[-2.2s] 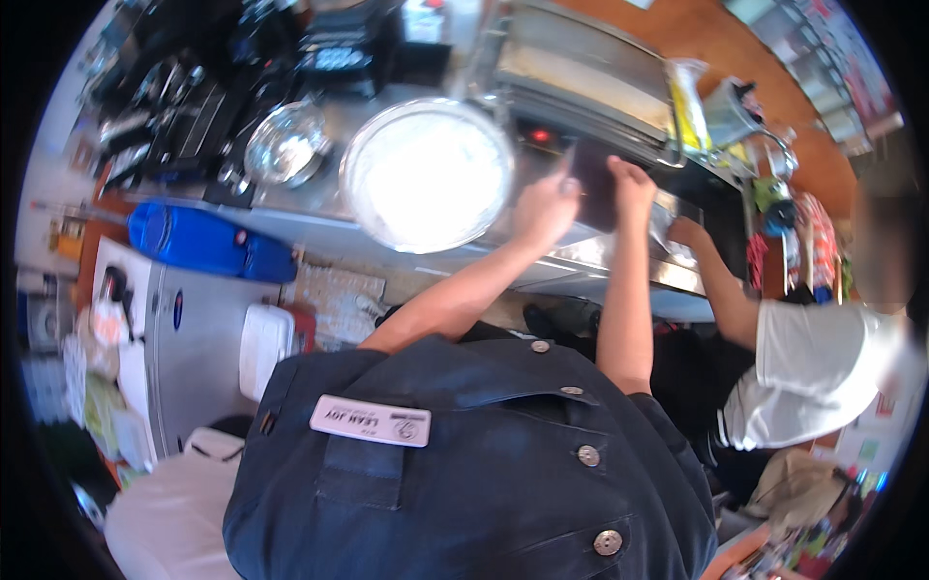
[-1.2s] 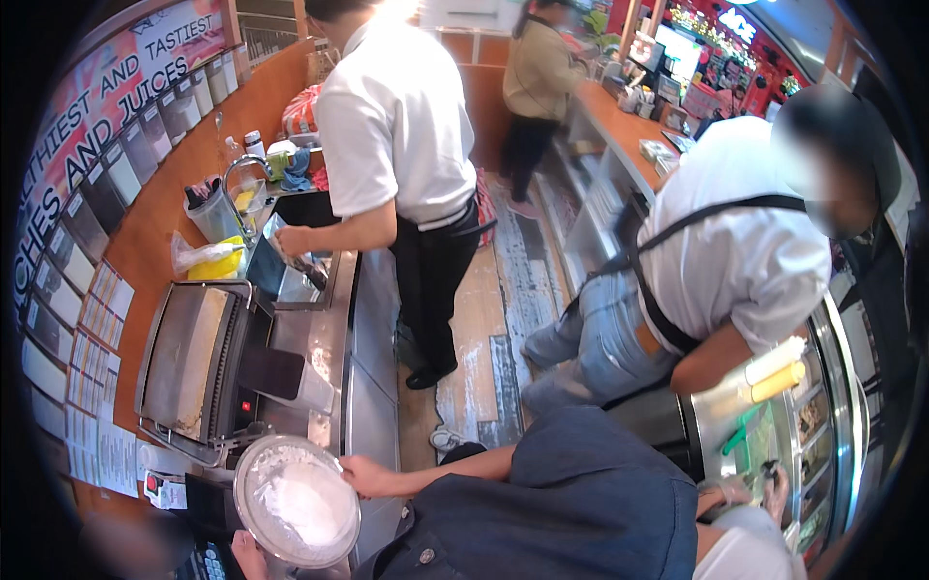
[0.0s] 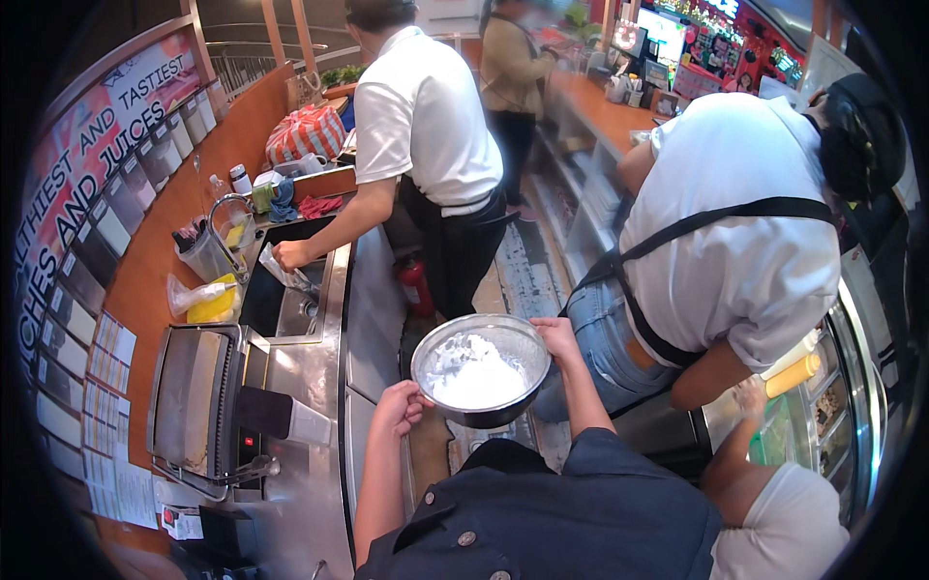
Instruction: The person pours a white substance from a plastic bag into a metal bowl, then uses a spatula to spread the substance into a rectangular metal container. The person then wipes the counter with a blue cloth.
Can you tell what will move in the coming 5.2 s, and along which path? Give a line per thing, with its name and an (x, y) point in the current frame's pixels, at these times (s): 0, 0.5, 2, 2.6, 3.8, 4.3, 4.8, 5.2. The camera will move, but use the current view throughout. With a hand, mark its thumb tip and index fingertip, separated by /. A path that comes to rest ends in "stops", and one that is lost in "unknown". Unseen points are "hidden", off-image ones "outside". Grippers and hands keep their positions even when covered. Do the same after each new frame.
large metal bowl of white powder: (480, 368) (467, 360) (462, 342) (464, 344) (355, 329) (433, 312) (451, 305) (434, 275)
left hand: (416, 386)/(418, 390) (407, 350)/(409, 355) (407, 333)/(408, 336) (408, 340)/(409, 344) (314, 391)/(300, 395) (407, 330)/(398, 330) (424, 307)/(415, 308) (397, 312)/(392, 309)
right hand: (536, 330)/(530, 323) (524, 333)/(518, 327) (508, 321)/(504, 316) (512, 321)/(506, 317) (407, 274)/(396, 269) (469, 286)/(462, 282) (482, 284)/(474, 285) (490, 243)/(481, 243)

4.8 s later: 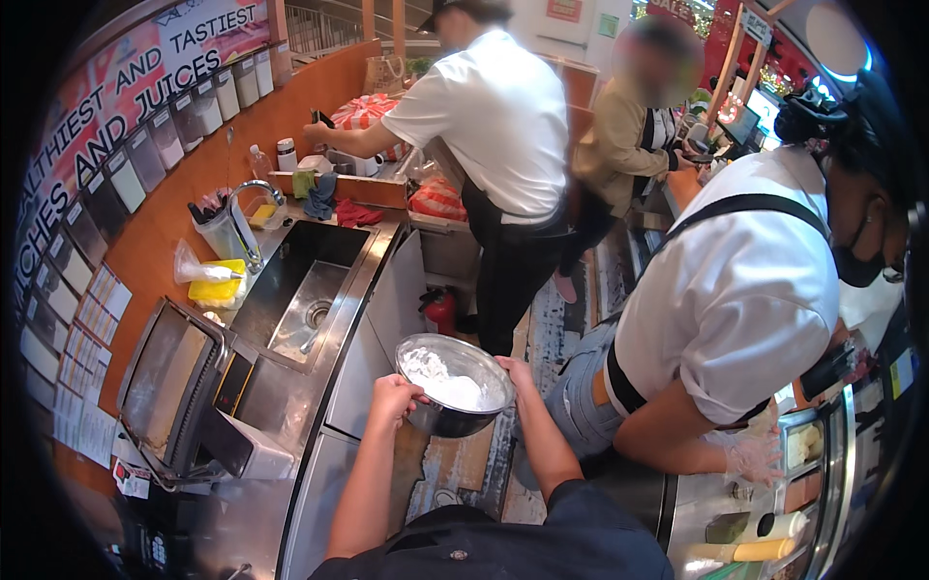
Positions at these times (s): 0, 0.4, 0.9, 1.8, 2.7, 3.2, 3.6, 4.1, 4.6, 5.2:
large metal bowl of white powder: (454, 383) (439, 362) (237, 545) (230, 542) stops
dark rectangular lid: (224, 442) (224, 442) (224, 442) (224, 442) (217, 432) (293, 405) (274, 407) stops
black long-handled spoon: hidden hidden hidden hidden hidden hidden hidden hidden (226, 186) (155, 350)
left hand: (422, 388)/(411, 387) (388, 392)/(383, 387) outside outside outside outside unknown
right hand: (498, 359)/(490, 356) (517, 333)/(509, 328) (288, 433)/(276, 425) (283, 465)/(301, 422) (237, 451)/(238, 410) (309, 382)/(309, 393) (267, 354)/(276, 343) (229, 189)/(229, 187) (217, 162)/(218, 162) (165, 361)/(127, 310)

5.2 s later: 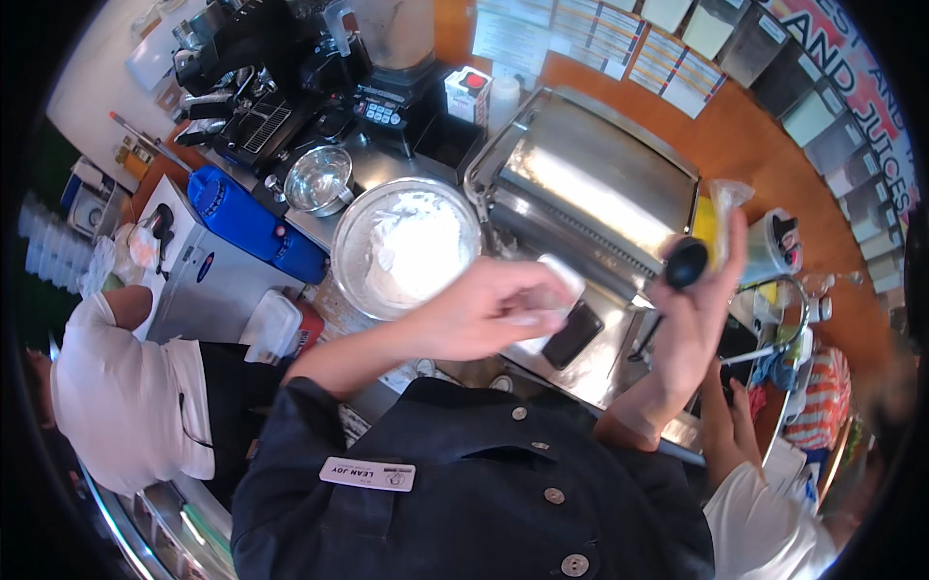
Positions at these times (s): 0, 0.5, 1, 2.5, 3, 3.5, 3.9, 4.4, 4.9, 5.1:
black long-handled spoon: (681, 270) (543, 261) (588, 313) (589, 331) (454, 263) (507, 270) (580, 314) (574, 328) (577, 338) (582, 338)
left hand: (556, 326)/(561, 308) (514, 220)/(513, 211) (474, 357)/(489, 347) (429, 356)/(448, 319) (375, 351)/(382, 340) (387, 350)/(394, 340) (460, 379)/(481, 363) (494, 365)/(510, 323) (484, 360)/(499, 323) (474, 360)/(489, 327)
right hand: (665, 291)/(733, 212) (576, 334)/(592, 300) (612, 376)/(617, 350) (595, 376)/(597, 361) (482, 309)/(484, 288) (532, 315)/(530, 297) (595, 371)/(603, 349) (590, 359)/(588, 344) (587, 371)/(587, 356) (592, 372)/(594, 356)

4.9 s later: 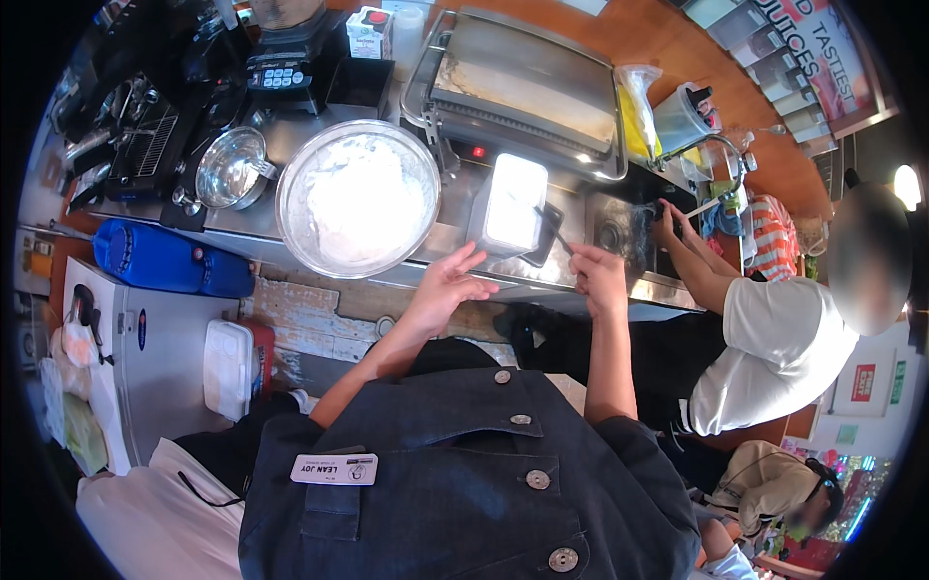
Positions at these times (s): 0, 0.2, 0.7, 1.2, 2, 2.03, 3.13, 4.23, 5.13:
black long-handled spoon: (553, 231) (559, 229) (451, 189) (399, 202) (533, 211) (533, 211) (562, 215) (525, 178) (549, 202)
left hand: (479, 282)/(474, 243) (467, 286)/(464, 251) (439, 293)/(432, 268) (417, 285)/(412, 263) (487, 280)/(475, 229) (488, 278)/(475, 228) (467, 280)/(455, 246) (512, 307)/(510, 307) (531, 296)/(517, 297)
right hand: (576, 257)/(568, 245) (581, 256)/(575, 242) (488, 218)/(484, 200) (441, 235)/(432, 212) (569, 246)/(563, 235) (569, 245)/(563, 234) (588, 248)/(582, 233) (557, 217)/(553, 199) (581, 217)/(571, 205)

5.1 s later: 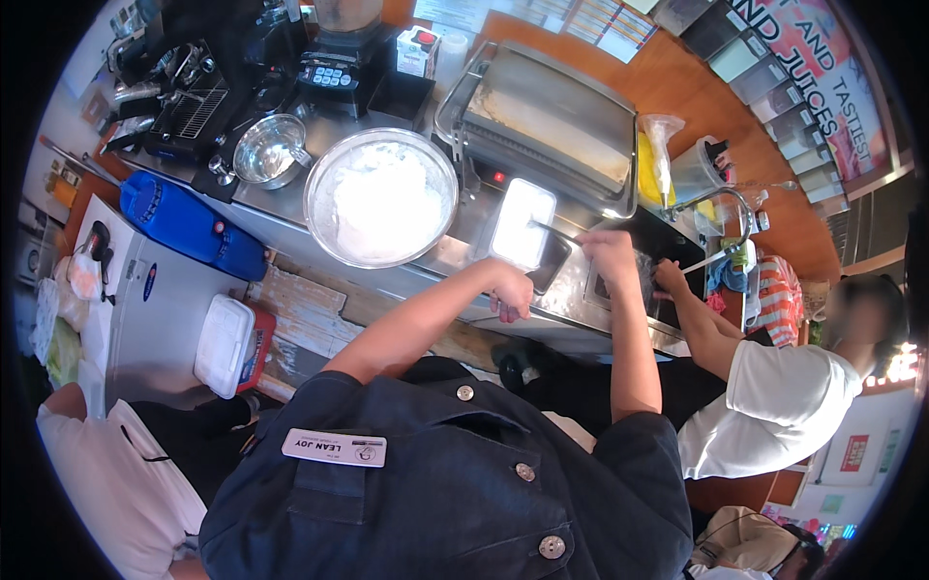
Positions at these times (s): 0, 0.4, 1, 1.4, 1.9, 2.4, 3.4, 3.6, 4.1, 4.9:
black long-handled spoon: (557, 232) (559, 245) (537, 201) (426, 198) (546, 216) (538, 245) (557, 262) (559, 255) (420, 201) (523, 213)
left hand: (528, 320)/(516, 320) (515, 329)/(496, 323) (431, 328)/(420, 331) (387, 323)/(387, 328) (464, 319)/(467, 316) (496, 290)/(489, 236) (493, 286)/(484, 243) (484, 289)/(470, 250) (464, 283)/(449, 257) (466, 292)/(457, 265)
right hand: (586, 249)/(578, 238) (585, 273)/(579, 262) (562, 249)/(562, 231) (467, 249)/(459, 224) (571, 267)/(571, 247) (564, 268)/(559, 260) (574, 289)/(571, 277) (576, 285)/(574, 273) (455, 250)/(454, 226) (543, 260)/(543, 239)

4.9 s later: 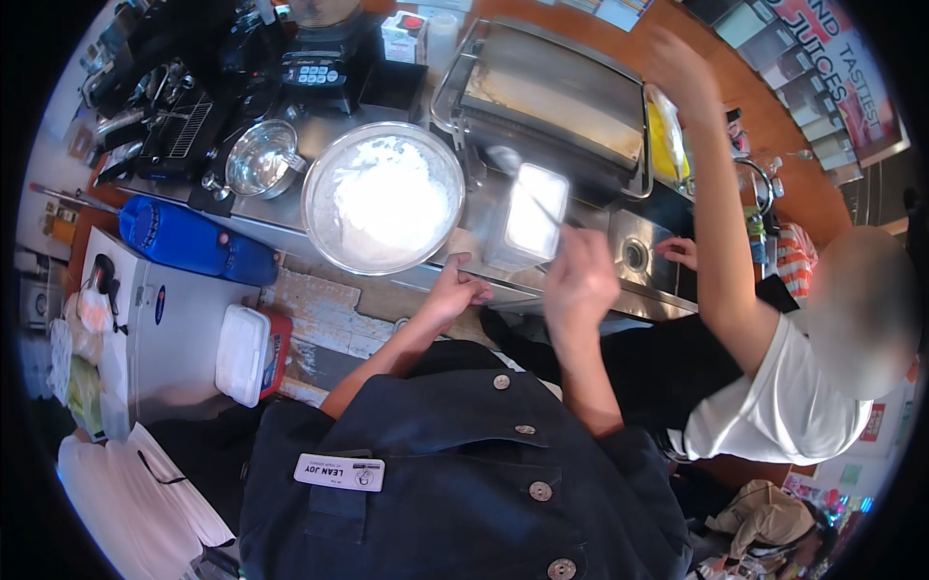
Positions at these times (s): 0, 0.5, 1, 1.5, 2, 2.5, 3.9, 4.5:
black long-handled spoon: (539, 203) (549, 225) (552, 230) (558, 244) (559, 236) (532, 203) (518, 176) (547, 222)
left hand: (482, 284)/(471, 256) (510, 289)/(501, 229) (516, 289)/(505, 229) (509, 292)/(499, 233) (509, 292)/(496, 233) (500, 282)/(476, 237) (481, 273)/(463, 242) (505, 287)/(493, 243)
right hand: (563, 252)/(561, 230) (579, 245)/(575, 236) (578, 257)/(574, 250) (572, 275)/(570, 265) (576, 278)/(574, 267) (552, 258)/(551, 243) (551, 222)/(542, 204) (577, 239)/(572, 234)

